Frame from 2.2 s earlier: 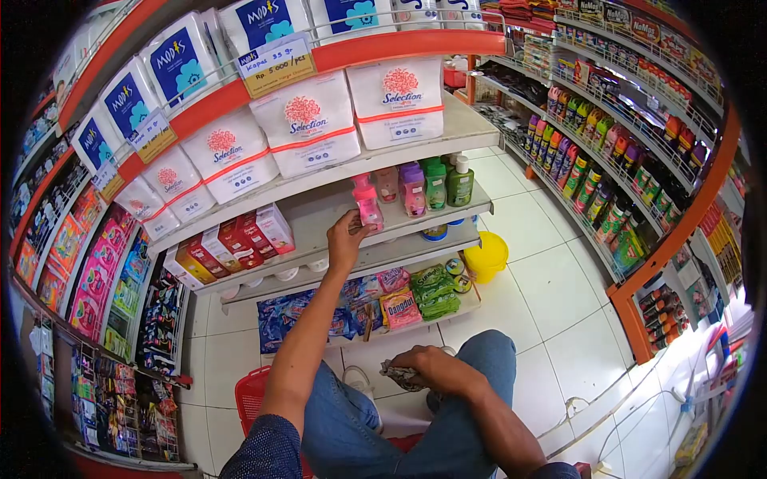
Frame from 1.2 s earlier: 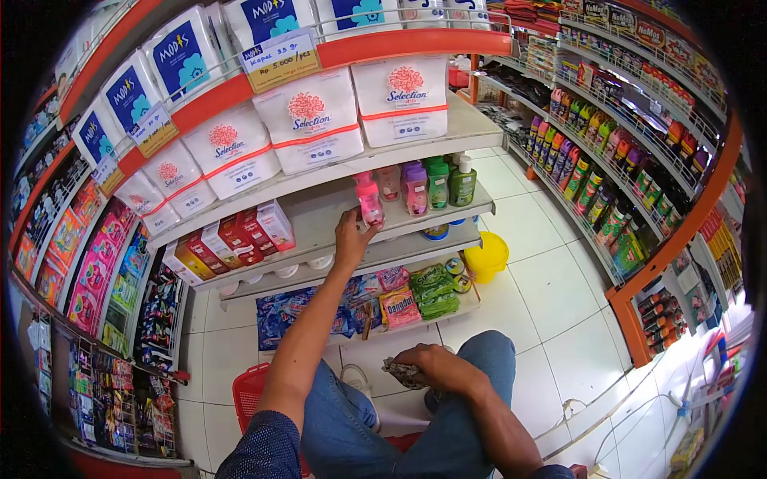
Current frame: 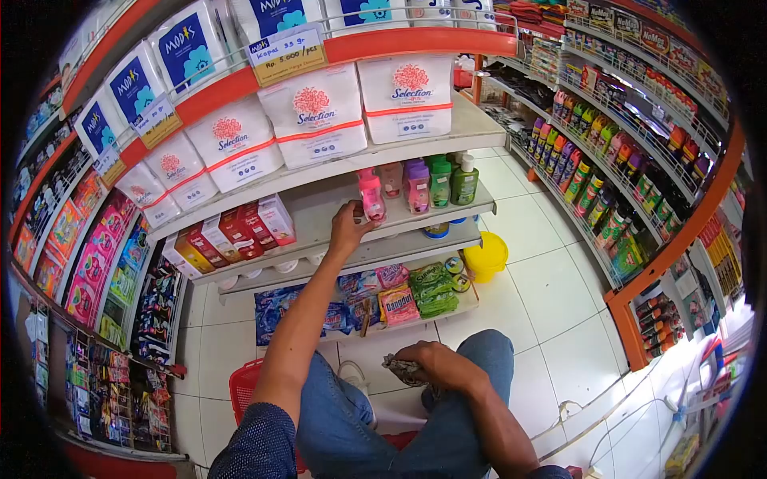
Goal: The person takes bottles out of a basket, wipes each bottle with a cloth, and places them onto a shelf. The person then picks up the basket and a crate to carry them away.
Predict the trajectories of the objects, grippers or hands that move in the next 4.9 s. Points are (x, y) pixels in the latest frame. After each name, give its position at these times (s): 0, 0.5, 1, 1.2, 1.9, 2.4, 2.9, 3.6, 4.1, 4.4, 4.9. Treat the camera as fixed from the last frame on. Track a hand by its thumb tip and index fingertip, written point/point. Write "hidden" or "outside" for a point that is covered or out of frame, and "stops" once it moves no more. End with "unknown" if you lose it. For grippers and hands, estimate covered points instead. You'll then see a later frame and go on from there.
grey patterned cloth: (404, 370) (406, 368) (393, 377) (372, 379) (365, 380) (378, 373) (382, 351) (407, 339) (340, 282) (353, 312) (341, 268)
peach bottle with clear cap: hidden hidden (317, 444) (317, 444) (318, 445) (285, 426) (304, 307) (379, 284) (359, 278) (350, 275) (337, 242)
left hand: (378, 224)/(364, 207) (322, 259)/(314, 244) (268, 407)/(269, 409) (289, 428)/(285, 429) (312, 449)/(308, 447) (280, 421)/(278, 419) (278, 287)/(281, 294) (366, 279)/(399, 278) (345, 287)/(366, 275) (340, 287)/(364, 278) (335, 283)/(356, 268)
right hand: (414, 375)/(397, 357) (416, 374)/(400, 357) (394, 381)/(383, 367) (373, 384)/(364, 371) (365, 382)/(358, 372) (382, 377)/(369, 364) (372, 351)/(376, 312) (408, 313)/(406, 314) (356, 299)/(341, 260) (374, 330)/(347, 301) (353, 286)/(346, 250)

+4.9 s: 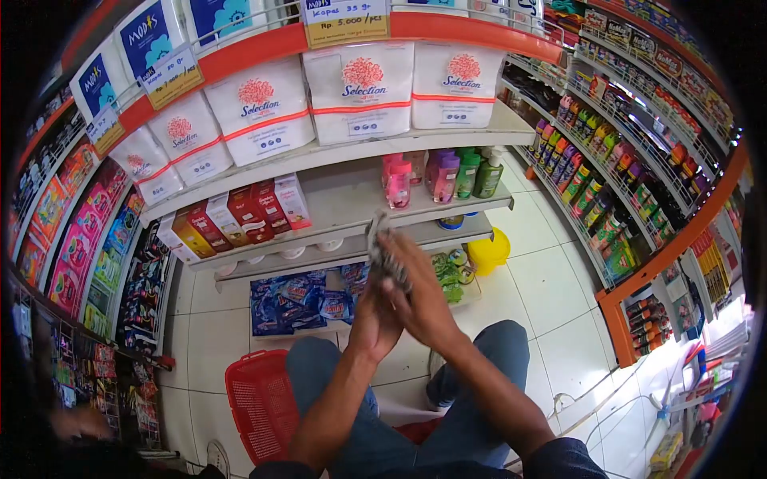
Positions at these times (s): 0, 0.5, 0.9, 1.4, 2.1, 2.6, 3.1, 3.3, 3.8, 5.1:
grey patterned cloth: (388, 256) (427, 303) (384, 272) (416, 331) (396, 321) (396, 289) (445, 267) (405, 261) (425, 298) (386, 336)
peach bottle with clear cap: (379, 228) (379, 268) (381, 270) (384, 274) (400, 275) (400, 259) (386, 283) (394, 290) (390, 272) (368, 281)
left hand: (371, 272)/(392, 256) (378, 272)/(374, 254) (382, 277)/(381, 258) (375, 271)/(381, 252) (365, 271)/(401, 264) (359, 272)/(399, 264) (377, 273)/(395, 261) (382, 277)/(395, 257) (390, 277)/(388, 255) (340, 265)/(388, 260)
right hand: (399, 275)/(397, 236) (425, 325)/(415, 290) (395, 300)/(384, 260) (432, 346)/(414, 312) (412, 335)/(392, 314) (403, 315)/(388, 286) (439, 294)/(436, 261) (410, 281)/(412, 250) (423, 298)/(415, 287) (405, 347)/(387, 315)

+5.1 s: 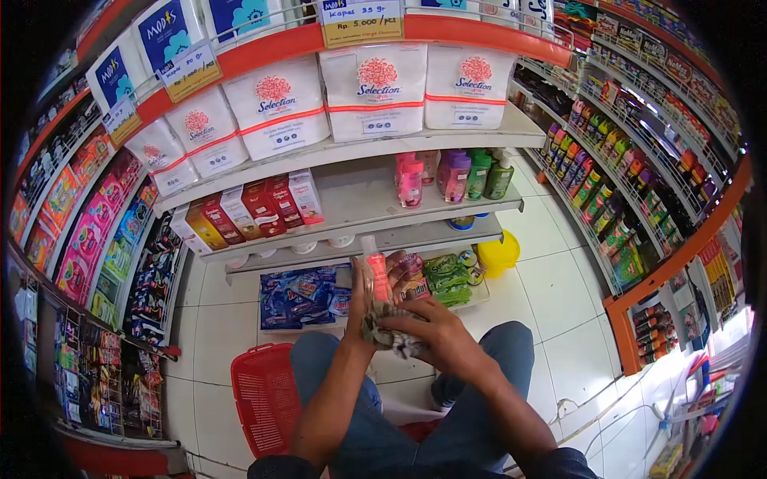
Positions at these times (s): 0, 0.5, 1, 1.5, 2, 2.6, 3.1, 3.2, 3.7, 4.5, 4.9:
grey patterned cloth: (393, 329) (393, 282) (435, 262) (436, 254) (418, 286) (415, 327) (418, 329) stops
peach bottle with clear cap: (378, 275) (381, 278) (384, 281) (409, 284) (393, 258) (379, 186) (381, 187) (378, 186) (364, 190) (399, 186) (432, 190)
left hand: (350, 259)/(398, 256) (361, 268)/(396, 248) (395, 291)/(396, 266) (417, 291)/(405, 271) (396, 267)/(382, 252) (380, 183)/(363, 177) (371, 208)/(365, 196) (368, 209)/(363, 197) (357, 210)/(352, 197) (388, 204)/(368, 178) (406, 197)/(398, 160)
right hand: (411, 342)/(395, 309) (398, 312)/(390, 268) (428, 308)/(425, 256) (433, 253)/(430, 241) (416, 293)/(418, 273) (423, 335)/(410, 309) (427, 336)/(411, 312) stops

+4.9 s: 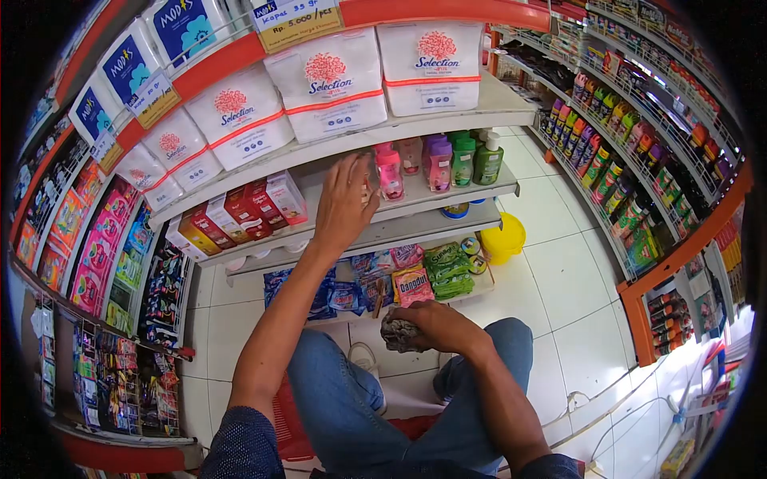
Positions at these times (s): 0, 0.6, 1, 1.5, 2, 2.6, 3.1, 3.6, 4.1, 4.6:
light pink bottle with pink cap: hidden hidden (372, 167) (350, 174) (334, 191) stops
left hand: (378, 192)/(363, 155) (387, 182)/(388, 147) (379, 185)/(377, 148) (360, 189)/(348, 152) (342, 205)/(331, 169) (337, 206)/(334, 167) (356, 214)/(329, 182) (355, 208)/(346, 196) (358, 207)/(349, 192) (342, 160)/(329, 149)

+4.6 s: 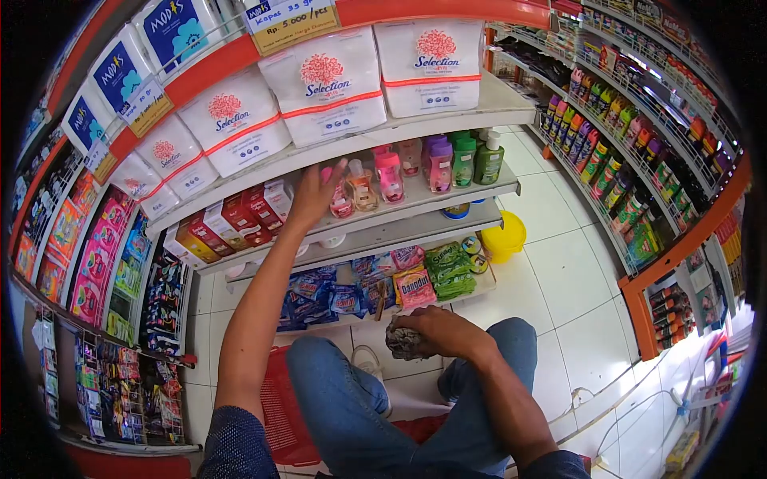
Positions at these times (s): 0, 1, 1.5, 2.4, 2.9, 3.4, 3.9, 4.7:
grey patterned cloth: (407, 340) (408, 339) (408, 339) (408, 339) (409, 340) (408, 339) (405, 341) (380, 356)
lime green bottle: hidden hidden hidden hidden hidden hidden (299, 425) (335, 418)
left hand: (340, 164)/(327, 152) (389, 150)/(386, 135) (397, 147)/(392, 137) (404, 152)/(391, 141) (398, 157)/(382, 146) (390, 175)/(382, 142) (315, 266)/(303, 229) (333, 424)/(318, 418)
right hand: (416, 350)/(397, 325) (417, 348)/(398, 323) (417, 347)/(398, 324) (416, 346)/(399, 324) (416, 346)/(399, 325) (415, 349)/(398, 323) (417, 353)/(392, 332) (388, 362)/(373, 341)

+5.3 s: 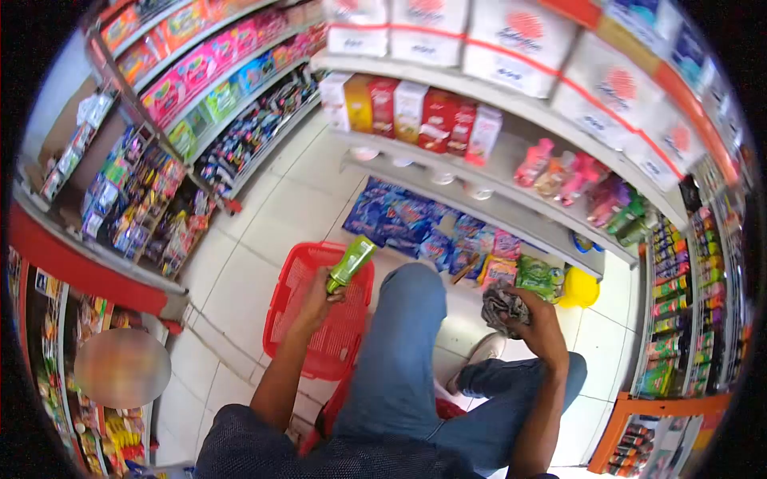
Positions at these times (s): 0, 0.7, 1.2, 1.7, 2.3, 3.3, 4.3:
grey patterned cloth: (503, 309) (588, 286) (605, 259) (530, 273) (529, 276) (574, 245) (560, 264)
lime green bottle: (350, 263) (596, 249) (554, 249) (532, 209) (535, 219) (550, 257) (558, 230)
left hand: (329, 266)/(345, 270) (587, 229)/(587, 225) (541, 227)/(554, 229) (511, 191)/(527, 192) (516, 207)/(532, 207) (551, 241)/(560, 236) (542, 232)/(548, 224)
right hand: (506, 319)/(510, 293) (573, 296)/(593, 271) (587, 270)/(612, 243) (532, 292)/(536, 257) (529, 293)/(535, 260) (562, 265)/(589, 230) (553, 292)/(567, 254)

